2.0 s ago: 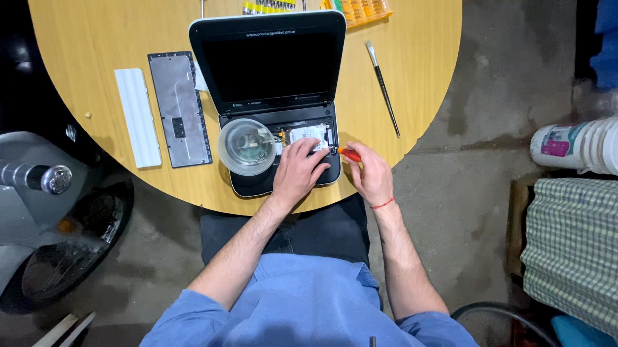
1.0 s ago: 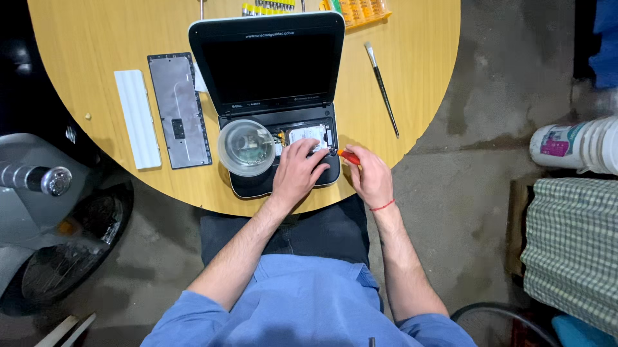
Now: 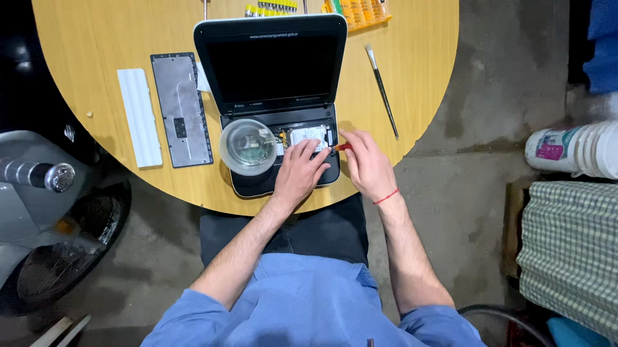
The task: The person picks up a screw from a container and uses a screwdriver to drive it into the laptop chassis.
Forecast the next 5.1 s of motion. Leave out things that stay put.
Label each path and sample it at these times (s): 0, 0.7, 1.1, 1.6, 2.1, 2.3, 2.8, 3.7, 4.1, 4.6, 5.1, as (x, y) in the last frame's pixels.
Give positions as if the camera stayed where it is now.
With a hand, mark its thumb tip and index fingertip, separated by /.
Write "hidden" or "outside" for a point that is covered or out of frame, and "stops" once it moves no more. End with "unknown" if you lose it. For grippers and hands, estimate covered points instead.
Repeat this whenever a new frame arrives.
right hand: (349, 149)/(340, 133) (342, 151)/(331, 140) (335, 154)/(330, 138) (337, 151)/(335, 139) (342, 152)/(338, 140) (347, 151)/(336, 138) (344, 152)/(333, 141) stops

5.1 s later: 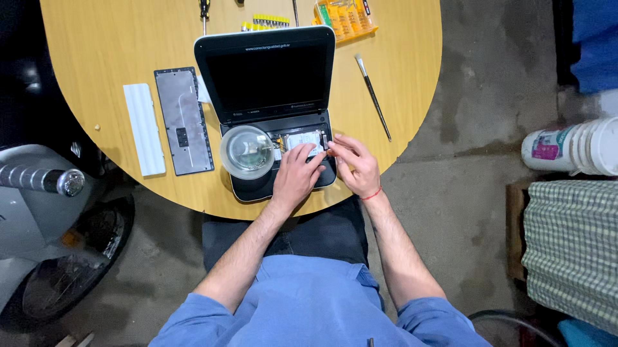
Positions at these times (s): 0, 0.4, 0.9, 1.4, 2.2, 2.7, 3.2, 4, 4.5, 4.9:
red and orange screwdriver: (331, 152) (335, 149) (335, 150) (332, 149) (332, 152) (337, 150) (338, 154) (335, 152) (332, 148) (302, 145)
left hand: (325, 167)/(325, 154) (323, 166)/(324, 155) (337, 159)/(337, 143) (332, 152)/(338, 146) (326, 148)/(338, 146) (333, 149)/(345, 145) (341, 156)/(342, 150) (329, 150)/(343, 150) (329, 148)/(342, 145) (305, 148)/(307, 137)
right hand: (339, 155)/(328, 144) (330, 150)/(329, 142) (323, 151)/(342, 150) (358, 132)/(355, 126) (339, 131)/(335, 119) stops

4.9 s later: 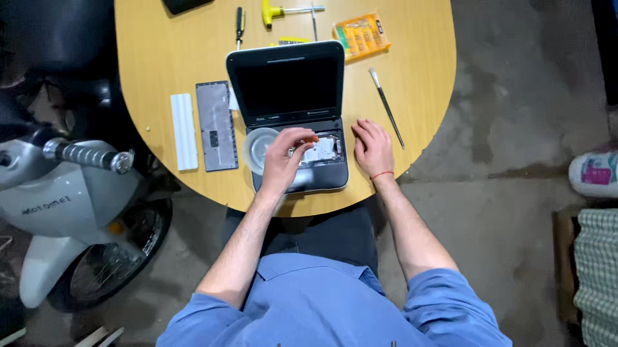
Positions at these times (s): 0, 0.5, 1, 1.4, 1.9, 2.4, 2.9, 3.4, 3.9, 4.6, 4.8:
red and orange screwdriver: (312, 141) (284, 154) (304, 150) (291, 158) (288, 157) (285, 160) (282, 160) (285, 166) (376, 150) (304, 153) (294, 155)
left hand: (315, 144)/(316, 133) (281, 155)/(288, 142) (233, 154)/(238, 143) (247, 162)/(248, 144) (251, 161)/(251, 144) stops
right hand: (357, 138)/(352, 126) (331, 139)/(328, 121) (302, 154)/(300, 142) (289, 162)/(286, 153) (288, 162)/(288, 152) (282, 163)/(284, 155) (279, 163)/(280, 155) (283, 171)/(284, 161) (389, 147)/(384, 145) (302, 158)/(308, 145) (291, 160)/(294, 149)

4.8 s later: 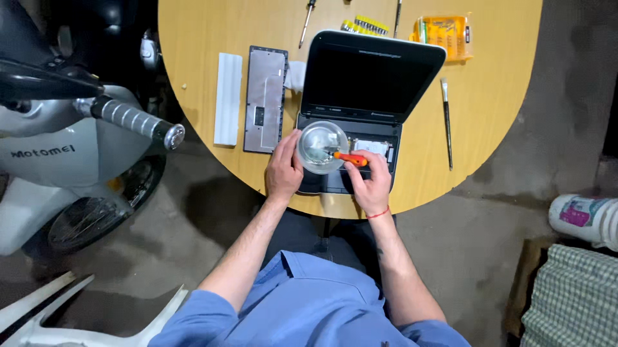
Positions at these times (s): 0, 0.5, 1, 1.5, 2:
red and orange screwdriver: (351, 158) (344, 158) (337, 160) (339, 159) (366, 153)
right hand: (345, 163)/(353, 153) (340, 162)/(346, 152) (334, 162)/(337, 154) (335, 161)/(341, 153) (369, 153)/(370, 144)

